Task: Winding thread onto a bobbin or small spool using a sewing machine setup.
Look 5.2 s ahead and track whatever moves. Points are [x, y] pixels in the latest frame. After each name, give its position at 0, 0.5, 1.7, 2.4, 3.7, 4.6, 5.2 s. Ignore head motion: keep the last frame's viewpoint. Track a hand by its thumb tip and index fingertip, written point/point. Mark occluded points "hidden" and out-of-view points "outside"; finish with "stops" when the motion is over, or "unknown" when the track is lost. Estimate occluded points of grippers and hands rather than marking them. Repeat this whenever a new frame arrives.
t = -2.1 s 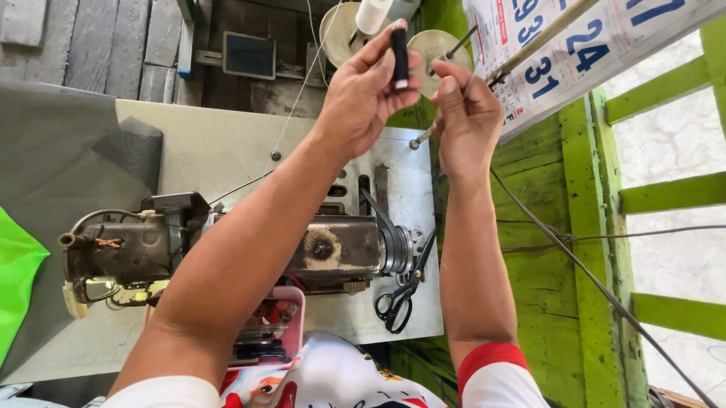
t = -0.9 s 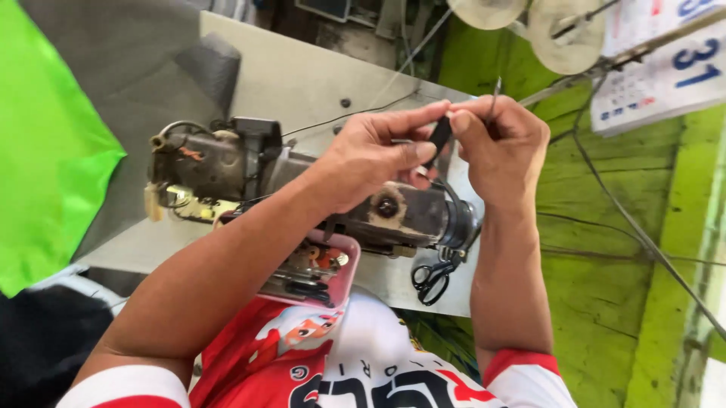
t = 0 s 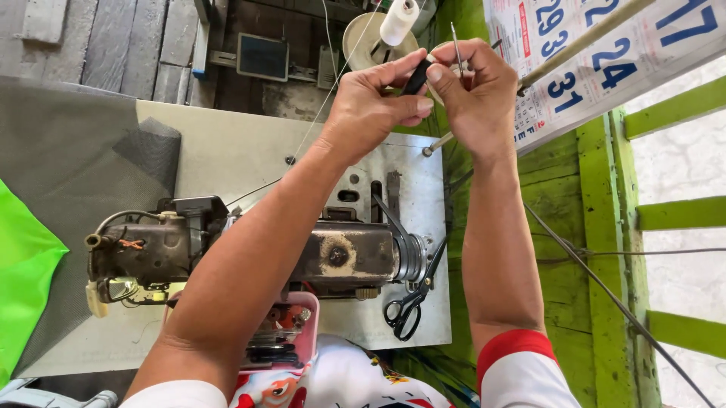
small black thread spool: [417, 77] [423, 78] hidden hidden hidden hidden [305, 319]
thin metal tweezers: [457, 51] [464, 56] [475, 224] [469, 249] outside hidden hidden
left hand: [432, 102]/[426, 52] [436, 107]/[428, 59] [380, 155]/[397, 164] [394, 208]/[395, 206] [313, 367]/[310, 356] [356, 257]/[362, 251] [306, 318]/[307, 315]
right hand: [434, 60]/[437, 56] [440, 61]/[440, 57] [449, 226]/[438, 220] [464, 257]/[462, 250] outside outside outside

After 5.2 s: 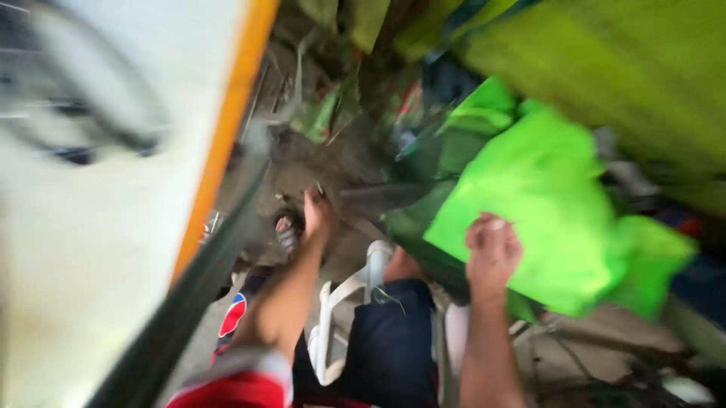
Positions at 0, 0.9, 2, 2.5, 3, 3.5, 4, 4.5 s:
small black thread spool: [320, 190] outside hidden hidden hidden hidden hidden hidden
left hand: [318, 191]/[319, 185] outside unknown

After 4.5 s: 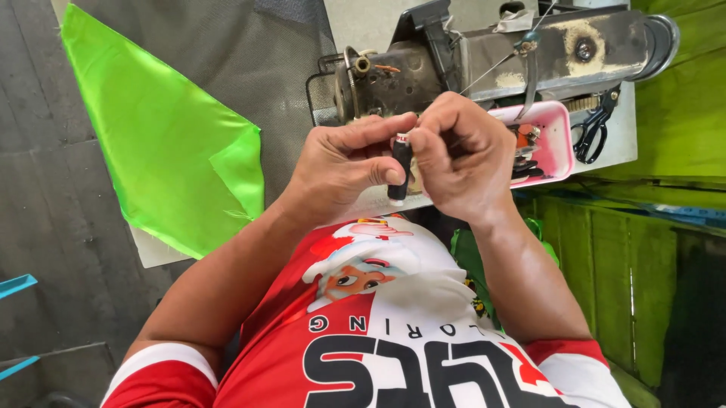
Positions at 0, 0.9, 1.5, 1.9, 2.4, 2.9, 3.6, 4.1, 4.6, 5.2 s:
small black thread spool: [399, 170] [405, 164] [414, 132] [630, 84] outside outside stops
thin metal tweezers: hidden hidden [557, 84] outside hidden hidden hidden hidden hidden hidden
left hand: [408, 177]/[406, 118] [414, 174]/[421, 119] [415, 136]/[445, 109] [652, 65]/[678, 63] outside outside unknown
right hand: [412, 124]/[424, 145] [438, 133]/[426, 134] [517, 94]/[499, 105] outside outside outside unknown

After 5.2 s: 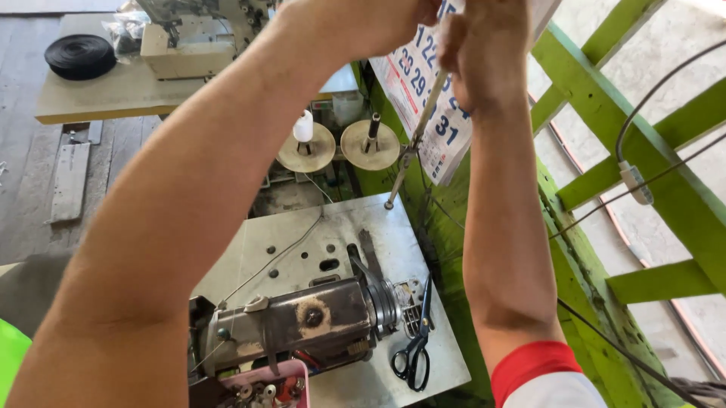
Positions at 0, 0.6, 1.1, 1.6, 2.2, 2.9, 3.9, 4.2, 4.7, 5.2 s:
right hand: outside [418, 26]/[413, 28] [425, 10]/[414, 22] outside/[415, 10] outside outside/[420, 3] outside/[443, 3] outside/[444, 6] outside outside

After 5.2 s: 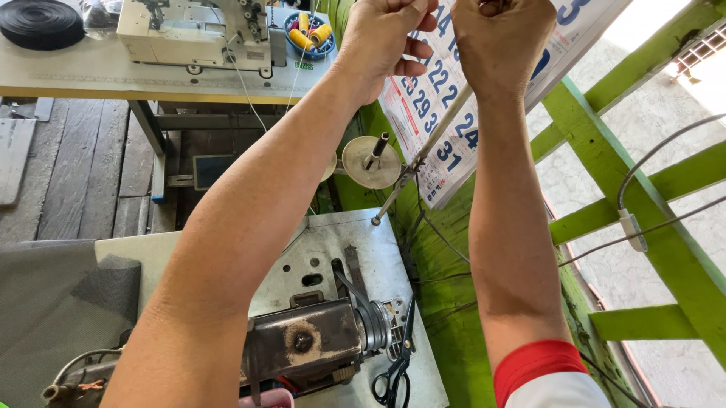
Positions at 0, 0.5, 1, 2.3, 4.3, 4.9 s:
thin metal tweezers: hidden hidden hidden [421, 332] hidden outside
left hand: outside/[436, 13] outside outside [244, 366]/[256, 362] outside [209, 399]/[238, 407]
right hand: outside/[495, 27] outside/[493, 25] outside/[467, 5] [386, 315]/[376, 314] [399, 321]/[388, 351] outside

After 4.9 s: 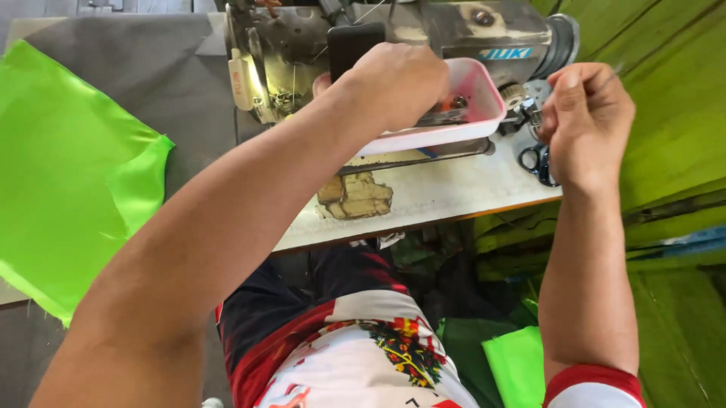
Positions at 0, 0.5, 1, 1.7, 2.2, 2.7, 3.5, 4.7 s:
thin metal tweezers: [610, 76] [583, 124] hidden hidden hidden hidden hidden hidden
small metal bobbin: hidden [443, 85] [499, 82] [530, 177] [511, 189] hidden hidden hidden
left hand: [385, 98]/[412, 119] [414, 66]/[450, 92] [500, 102]/[515, 78] [536, 190]/[549, 176] [510, 201]/[512, 179] [447, 229]/[455, 223] [275, 147]/[269, 145] [221, 110]/[229, 110]
right hand: [569, 71]/[556, 89] [533, 107]/[527, 115] [477, 130]/[480, 149] [578, 167]/[569, 171] [477, 213]/[480, 222] [531, 205]/[515, 185] [407, 152]/[394, 166] [364, 112]/[351, 112]

